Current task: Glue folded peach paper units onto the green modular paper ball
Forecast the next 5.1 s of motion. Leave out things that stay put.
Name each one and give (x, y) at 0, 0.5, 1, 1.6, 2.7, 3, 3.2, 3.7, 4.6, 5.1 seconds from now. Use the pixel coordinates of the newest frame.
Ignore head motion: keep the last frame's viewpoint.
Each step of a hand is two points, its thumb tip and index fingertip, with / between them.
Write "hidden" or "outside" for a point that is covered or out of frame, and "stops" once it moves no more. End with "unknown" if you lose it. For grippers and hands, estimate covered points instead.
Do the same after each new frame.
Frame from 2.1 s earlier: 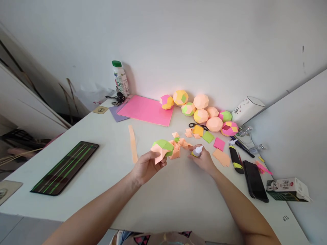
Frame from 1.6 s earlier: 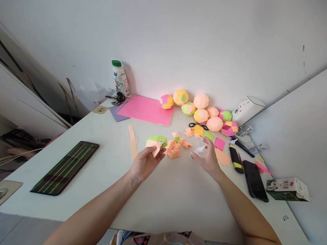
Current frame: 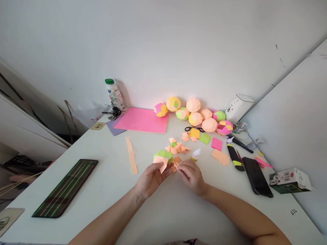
small glue bottle: (195, 156) (195, 156) (195, 156) (195, 156) (195, 156) (195, 156) (195, 156) (192, 164) (188, 169) (186, 169)
folded peach paper unit: hidden hidden hidden (177, 175) (179, 181) (182, 180) stops
left hand: (165, 163)/(167, 160) (168, 166)/(169, 166) (167, 167)/(172, 164) (168, 168)/(172, 165) (169, 169)/(172, 167) (167, 165)/(168, 165) (167, 165)/(168, 164) (165, 163)/(167, 163) (165, 163)/(168, 166) (166, 165)/(170, 163)
right hand: (181, 170)/(177, 170) (179, 174)/(177, 173) (181, 171)/(179, 170) (181, 170)/(181, 173) (182, 175)/(179, 178) (209, 152)/(212, 144) (206, 156)/(204, 143) (195, 168)/(189, 160) (195, 171)/(185, 167) (195, 168)/(185, 164)

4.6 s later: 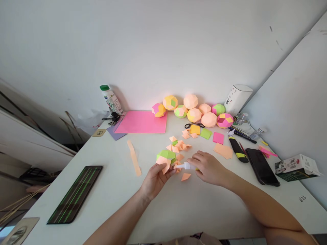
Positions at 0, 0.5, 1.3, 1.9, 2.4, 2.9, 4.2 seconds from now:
green and peach modular paper ball: (166, 159) (167, 159) (167, 160) (166, 158) (168, 159) (170, 162) (174, 164)
small glue bottle: (190, 166) (188, 165) (189, 164) (194, 157) (197, 149) stops
folded peach paper unit: (177, 167) (178, 167) (179, 168) (177, 166) (177, 170) (177, 174) (189, 164)
left hand: (167, 162)/(170, 164) (168, 163)/(172, 162) (168, 164)/(172, 162) (166, 163)/(166, 162) (166, 166)/(169, 163) (167, 168)/(171, 164) (170, 177)/(173, 181)
right hand: (197, 167)/(187, 164) (197, 164)/(187, 161) (198, 162)/(189, 161) (201, 158)/(193, 155) (191, 153)/(196, 146) (201, 167)/(206, 167) (190, 167)/(190, 169)

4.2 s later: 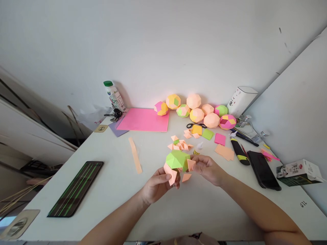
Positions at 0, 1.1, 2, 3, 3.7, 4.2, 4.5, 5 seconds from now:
green and peach modular paper ball: (176, 163) (184, 184) (171, 177) (172, 176) stops
folded peach paper unit: (191, 165) (187, 166) (187, 169) (186, 178) stops
left hand: (172, 176)/(175, 180) (180, 181)/(186, 167) (166, 171)/(173, 169) (170, 167)/(176, 165) (170, 167)/(175, 165) (170, 167)/(176, 165) (171, 165)/(176, 164) (170, 165)/(173, 163)
right hand: (193, 167)/(192, 169) (189, 167)/(188, 171) (190, 170)/(188, 174) (185, 173)/(188, 179) stops

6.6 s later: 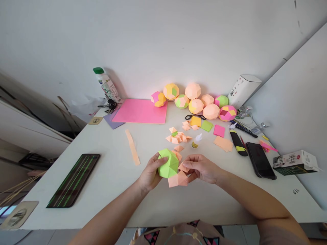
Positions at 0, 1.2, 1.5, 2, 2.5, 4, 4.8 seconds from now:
left hand: (168, 157)/(170, 155) (166, 159)/(173, 158) (166, 160)/(173, 160) (165, 160)/(173, 158) (166, 160)/(173, 159) (170, 160)/(177, 158) (171, 158)/(179, 159)
right hand: (183, 162)/(186, 168) (183, 164)/(185, 176) (183, 165)/(188, 177) (183, 165)/(189, 177) (183, 166)/(186, 177) (183, 166)/(182, 176) (180, 168)/(185, 165)

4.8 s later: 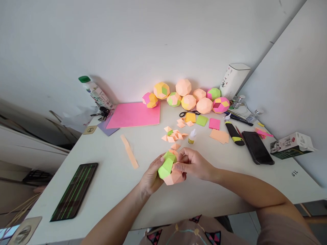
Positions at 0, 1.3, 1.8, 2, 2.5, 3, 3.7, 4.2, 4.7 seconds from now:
green and peach modular paper ball: (169, 168) (166, 167) (167, 170) (167, 171) (166, 171) (166, 170) (169, 170) (172, 163) (172, 174)
folded peach paper unit: (175, 167) (173, 169) (172, 171) (172, 173) (171, 174) (171, 173) (173, 170) (175, 155) (178, 168)
left hand: (165, 156)/(174, 156) (163, 155)/(162, 150) (162, 154)/(169, 151) (163, 154)/(169, 153) (162, 156)/(167, 152) (161, 157)/(166, 153) (163, 154)/(168, 153) (162, 155)/(165, 150) (169, 161)/(173, 170)
right hand: (175, 166)/(180, 162) (172, 170)/(180, 172) (171, 170)/(176, 174) (170, 173)/(175, 176) (168, 173)/(176, 177) (169, 172)/(176, 175) (171, 166)/(175, 171) (175, 171)/(171, 159) (176, 179)/(175, 164)

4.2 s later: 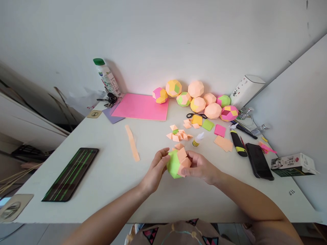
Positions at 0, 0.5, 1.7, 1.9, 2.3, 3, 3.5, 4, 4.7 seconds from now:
green and peach modular paper ball: (177, 163) (177, 174) (180, 175) (180, 175) (180, 175) (180, 176) (179, 175) (178, 167) (180, 171)
folded peach paper unit: (182, 156) (184, 169) (184, 168) (184, 168) (184, 167) (184, 169) (181, 169) (181, 162) (185, 166)
left hand: (168, 153)/(170, 149) (176, 161)/(177, 170) (179, 166)/(185, 168) (180, 167)/(184, 169) (180, 167)/(186, 167) (181, 167)/(185, 170) (178, 162)/(181, 173) (174, 156)/(179, 157) (178, 166)/(175, 154)
right hand: (182, 172)/(177, 159) (182, 180)/(180, 164) (182, 171)/(181, 161) (182, 171)/(181, 161) (181, 171)/(182, 161) (183, 158)/(184, 165) (183, 167)/(184, 170) (186, 161)/(187, 165) (184, 166)/(183, 161)

